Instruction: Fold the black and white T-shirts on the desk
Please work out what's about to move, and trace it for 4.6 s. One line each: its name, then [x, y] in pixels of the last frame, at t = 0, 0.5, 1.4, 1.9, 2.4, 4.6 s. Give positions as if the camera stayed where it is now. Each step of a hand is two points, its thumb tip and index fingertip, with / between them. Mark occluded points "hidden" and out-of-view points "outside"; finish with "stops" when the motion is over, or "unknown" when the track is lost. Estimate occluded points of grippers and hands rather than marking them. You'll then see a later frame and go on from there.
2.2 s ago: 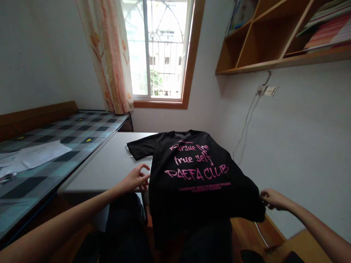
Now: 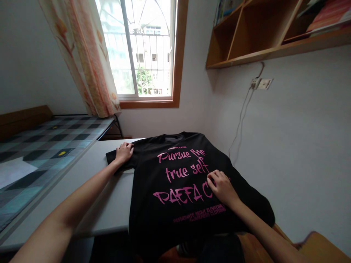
left hand: [133, 149]/[133, 147] [117, 172]/[127, 159] [124, 159]/[119, 158] [126, 156]/[124, 153] [124, 162]/[121, 158] [145, 166]/[146, 161]
right hand: [208, 178]/[207, 180] [238, 177]/[239, 176] [242, 185]/[243, 188] [241, 185]/[243, 186] [242, 183]/[242, 184] [252, 191]/[255, 195]

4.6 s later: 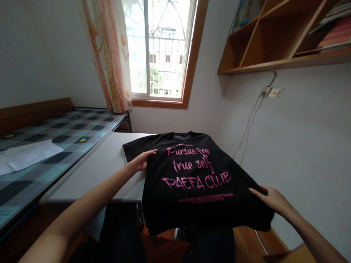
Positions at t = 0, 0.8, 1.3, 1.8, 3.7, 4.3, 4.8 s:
black T-shirt with pink lettering: [194, 176] [194, 176] [193, 175] [193, 175] [163, 168] [163, 169] [156, 170]
white T-shirt: hidden hidden hidden hidden [208, 149] [209, 150] [211, 156]
left hand: [158, 155]/[159, 151] [148, 148]/[148, 145] [152, 145]/[152, 143] [153, 150]/[148, 145] [127, 159]/[124, 151] [130, 166]/[128, 152] [119, 168]/[119, 152]
right hand: [250, 187]/[254, 192] [248, 185]/[252, 184] [223, 179]/[224, 171] [197, 177]/[198, 167] [196, 163]/[198, 157] [196, 166]/[198, 159] [189, 176]/[190, 166]

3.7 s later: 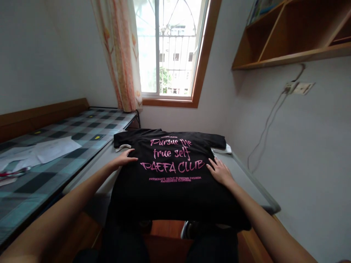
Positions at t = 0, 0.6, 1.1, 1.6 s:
black T-shirt with pink lettering: [173, 168] [173, 169] [167, 170] [160, 168]
white T-shirt: [222, 150] [224, 152] [226, 158] [225, 163]
left hand: [138, 158]/[135, 149] [141, 165]/[139, 151] [131, 167]/[131, 151] [124, 160]/[122, 164]
right hand: [208, 165]/[210, 159] [208, 168]/[210, 161] [200, 178]/[202, 168] [186, 159]/[186, 152]

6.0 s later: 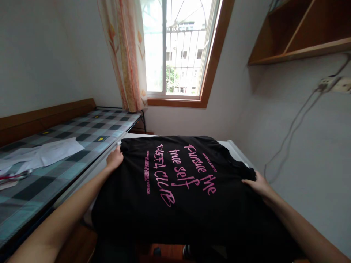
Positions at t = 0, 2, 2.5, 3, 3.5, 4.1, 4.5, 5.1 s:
black T-shirt with pink lettering: [178, 179] [180, 163] [175, 166] [171, 169] stops
white T-shirt: [90, 216] [166, 193] [158, 201] [151, 213] [147, 217] stops
left hand: [122, 153]/[121, 149] [125, 153]/[122, 144] [118, 171]/[119, 162] [108, 173]/[108, 166] [139, 162]/[138, 157] [161, 153]/[160, 145] stops
right hand: [242, 179]/[246, 171] [233, 167]/[240, 163] [234, 187]/[244, 173] [237, 190]/[247, 175] [241, 198]/[243, 181] [185, 150]/[187, 145] [205, 143]/[209, 140] [202, 138]/[206, 138]

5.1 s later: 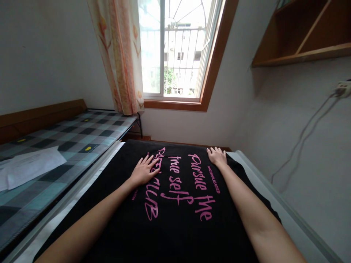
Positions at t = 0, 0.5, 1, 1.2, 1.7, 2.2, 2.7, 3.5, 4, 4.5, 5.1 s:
black T-shirt with pink lettering: [174, 196] [174, 196] [174, 196] [174, 196] [174, 196] [174, 196] [174, 196] [173, 203] [175, 207] [175, 216] [175, 211]
left hand: [160, 170]/[159, 159] [159, 170]/[158, 159] [142, 186]/[147, 172] [129, 185]/[132, 173] [135, 201]/[143, 183] [122, 192]/[126, 177] [126, 217]/[132, 195] outside outside outside outside
right hand: [208, 149]/[211, 147] [191, 168]/[192, 160] [226, 186]/[224, 175] [229, 187]/[226, 176] [227, 194]/[221, 184] [259, 227]/[248, 213] outside outside outside outside outside

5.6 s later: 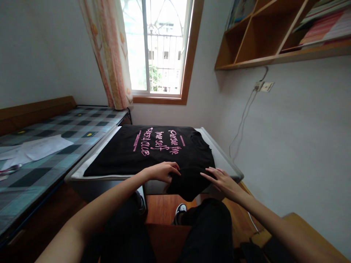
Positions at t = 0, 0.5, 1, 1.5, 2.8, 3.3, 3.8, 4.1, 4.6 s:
left hand: [170, 179]/[182, 178] [178, 162]/[176, 166] [172, 163]/[182, 161] [173, 151]/[171, 154] [174, 162]/[174, 154] [145, 146]/[143, 141] [143, 147]/[143, 142] [143, 145]/[143, 141] [146, 134]/[146, 133]
right hand: [217, 181]/[202, 173] [216, 181]/[202, 171] [209, 166]/[205, 168] [200, 157]/[208, 162] [191, 160]/[190, 154] [189, 144]/[188, 145] [186, 145]/[187, 144] [186, 139]/[189, 140] [187, 131]/[188, 130]

